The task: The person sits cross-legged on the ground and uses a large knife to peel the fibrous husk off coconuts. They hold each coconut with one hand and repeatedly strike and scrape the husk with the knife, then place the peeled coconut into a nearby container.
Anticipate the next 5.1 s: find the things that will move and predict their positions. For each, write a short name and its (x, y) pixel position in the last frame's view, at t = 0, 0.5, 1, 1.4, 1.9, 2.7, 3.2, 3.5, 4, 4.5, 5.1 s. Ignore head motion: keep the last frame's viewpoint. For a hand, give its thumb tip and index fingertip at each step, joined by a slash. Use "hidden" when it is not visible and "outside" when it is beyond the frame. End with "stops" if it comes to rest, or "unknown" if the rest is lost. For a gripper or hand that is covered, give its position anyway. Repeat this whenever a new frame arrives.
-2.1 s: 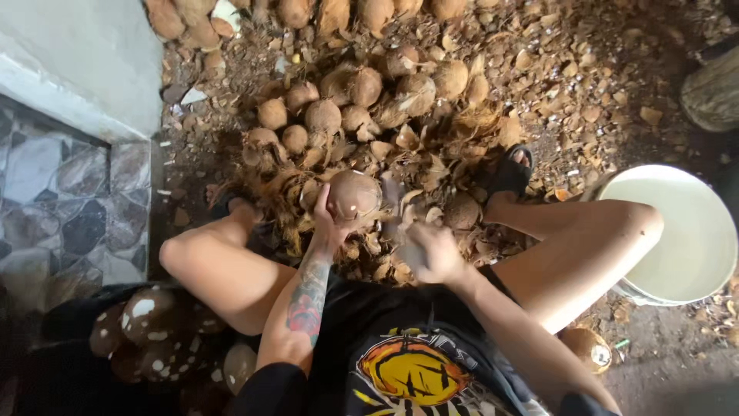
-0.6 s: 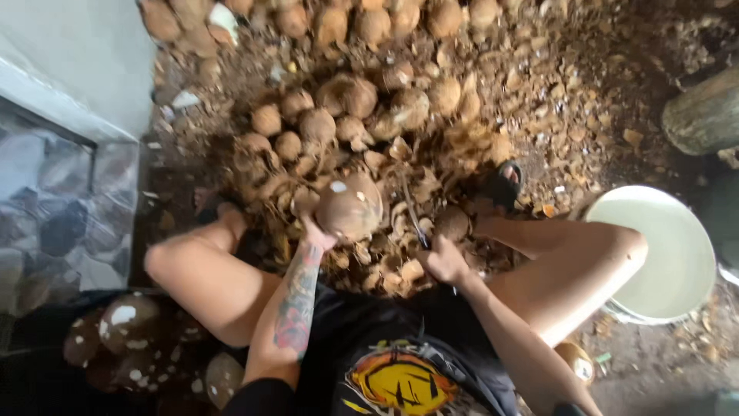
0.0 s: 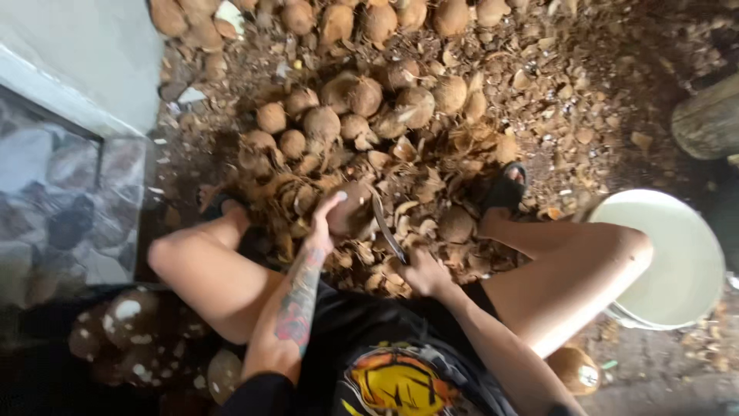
brown coconut with small white nicks: (350, 209) (335, 194) (342, 191) (337, 199) (328, 204) (329, 190) (352, 213) (349, 210) (339, 208) (345, 209) (333, 195)
large curved knife: (387, 233) (427, 206) (371, 225) (402, 171) (401, 199) stops
cup-shaped coconut shell piece: hidden hidden hidden hidden hidden (354, 179) (362, 184) (402, 176) (418, 161) (397, 156) (404, 154)
left hand: (342, 196)/(335, 193) (309, 189)/(318, 187) (303, 201)/(311, 188) (300, 192)/(323, 187) (299, 203)/(318, 199) (301, 186)/(323, 180) (328, 194)/(346, 194) (319, 198)/(337, 198) (312, 199)/(330, 200) (324, 197)/(336, 201) (318, 183)/(328, 185)
right hand: (398, 279)/(407, 282) (380, 300)/(394, 290) (388, 277)/(393, 279) (393, 214)/(404, 206) (399, 233)/(412, 220) (341, 200)/(357, 169) (370, 209)/(359, 180) (418, 177)/(406, 158) (430, 165)/(438, 163) (416, 149)/(416, 153) (334, 180)/(337, 173)

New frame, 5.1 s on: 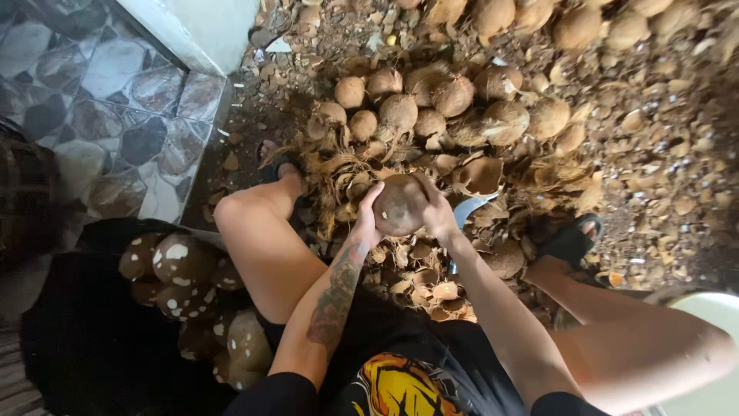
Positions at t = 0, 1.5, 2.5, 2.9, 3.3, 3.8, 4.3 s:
brown coconut with small white nicks: (400, 205) (204, 314) (222, 291) stops
left hand: (388, 186)/(395, 187) (140, 296)/(202, 281) (106, 283)/(176, 267) (239, 125)/(266, 106) (409, 146)/(412, 158) (400, 188)/(396, 189) (402, 211)/(405, 208)
right hand: (407, 192)/(410, 181) (192, 290)/(246, 271) (225, 292)/(240, 269) (488, 154)/(472, 152) (525, 226)/(523, 232) (487, 247)/(521, 243) (502, 252)/(516, 263)

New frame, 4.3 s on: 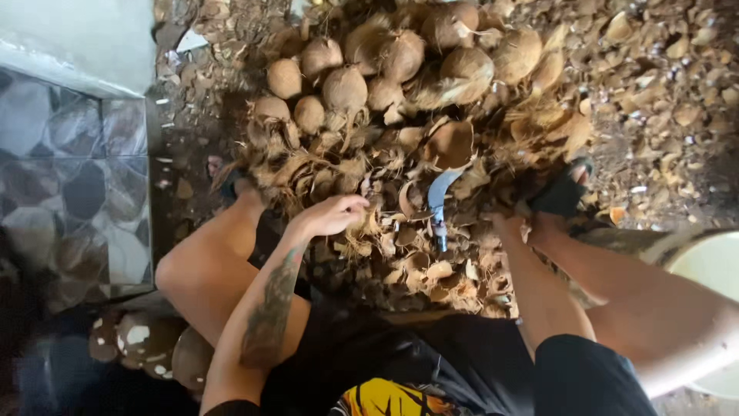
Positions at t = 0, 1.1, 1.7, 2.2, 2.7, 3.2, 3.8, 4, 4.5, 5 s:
fibrous brown coconut: (505, 210) (382, 227) (399, 240) (383, 267) (356, 259) (360, 293) (417, 275) (420, 277) (399, 283) (395, 264)
tuft of coconut husk fibre: hidden hidden hidden hidden hidden (394, 274) (462, 234) (460, 232) outside (582, 134)
left hand: (363, 224)/(369, 214) (374, 198)/(384, 192) (390, 211)/(394, 205) (383, 220)/(401, 229) (355, 192)/(383, 201) (361, 222)/(386, 206) (412, 248)/(426, 207) (428, 262)/(442, 212) (349, 277)/(389, 261) (389, 234)/(403, 227)
right hand: (488, 218)/(506, 223) (415, 203)/(411, 183) (433, 202)/(427, 222) (430, 240)/(414, 278) (423, 237)/(397, 284) (459, 220)/(443, 283) (582, 196)/(536, 237) (569, 197)/(527, 235) outside (591, 148)/(595, 162)

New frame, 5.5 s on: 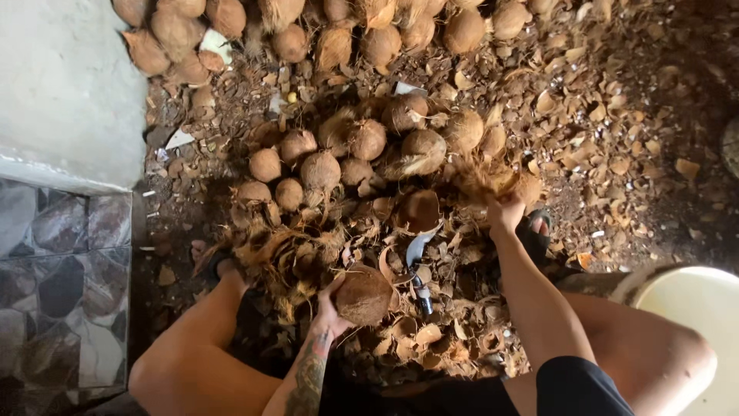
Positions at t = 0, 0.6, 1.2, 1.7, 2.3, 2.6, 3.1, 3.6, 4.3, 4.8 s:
large curved knife: (415, 257) (415, 257) (418, 253) (418, 268) (494, 397) (462, 382) outside outside outside (463, 381)
fibrous brown coconut: (363, 296) (362, 289) (369, 285) (356, 281) (346, 289) (348, 286) (349, 281) (355, 291) stops
left hand: (343, 280)/(361, 284) (341, 271)/(359, 275) (347, 268)/(366, 269) (326, 258)/(350, 255) (310, 267)/(335, 260) (323, 269)/(340, 264) (331, 272)/(344, 268) (339, 269)/(348, 268) (328, 277)/(343, 274) (336, 269)/(348, 263)
right hand: (483, 192)/(493, 198) (414, 311)/(426, 309) (408, 302)/(433, 285) (423, 305)/(431, 293) (431, 415)/outside (422, 413)/(417, 412) outside (412, 412)/(412, 391) outside outside

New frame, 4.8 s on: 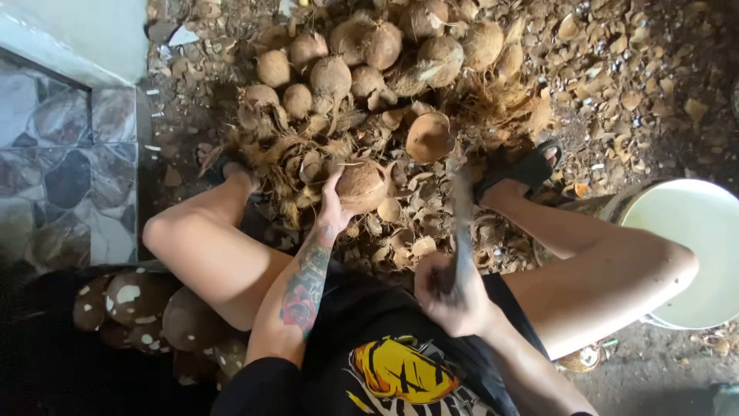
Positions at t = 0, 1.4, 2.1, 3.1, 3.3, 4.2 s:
large curved knife: (463, 237) (486, 248) (394, 219) (503, 291) (397, 228) (461, 234)
left hand: (344, 164)/(354, 167) (343, 168)/(350, 172) (344, 169)/(354, 171) (353, 177)/(362, 179) (343, 172)/(350, 174) (360, 178)/(367, 178)
right hand: (427, 296)/(430, 303) (415, 290)/(420, 294) (407, 274)/(414, 278) (416, 296)/(417, 303) (407, 277)/(414, 288) (422, 298)/(425, 298)

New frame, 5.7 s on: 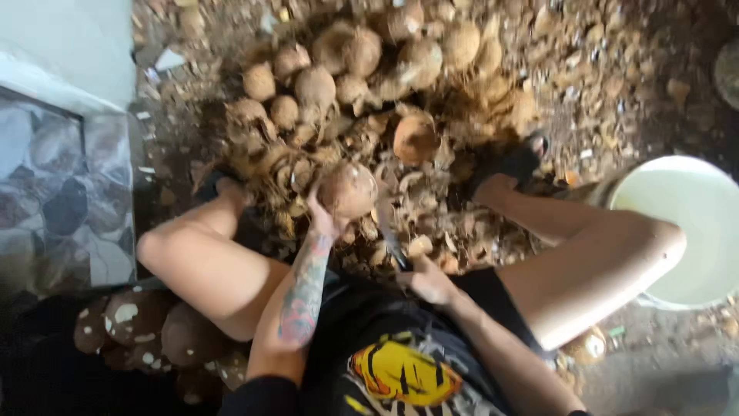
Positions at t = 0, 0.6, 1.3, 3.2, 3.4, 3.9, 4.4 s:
large curved knife: (389, 229) (387, 227) (393, 220) (404, 245) (391, 222) (453, 298) (522, 350)
left hand: (321, 176)/(342, 168) (333, 178)/(346, 179) stops
right hand: (400, 282)/(407, 294) (395, 282)/(406, 290) (399, 278)/(404, 285) (398, 285)/(401, 290) (401, 289)/(410, 302) (408, 288)/(410, 289) (412, 292)/(416, 296)

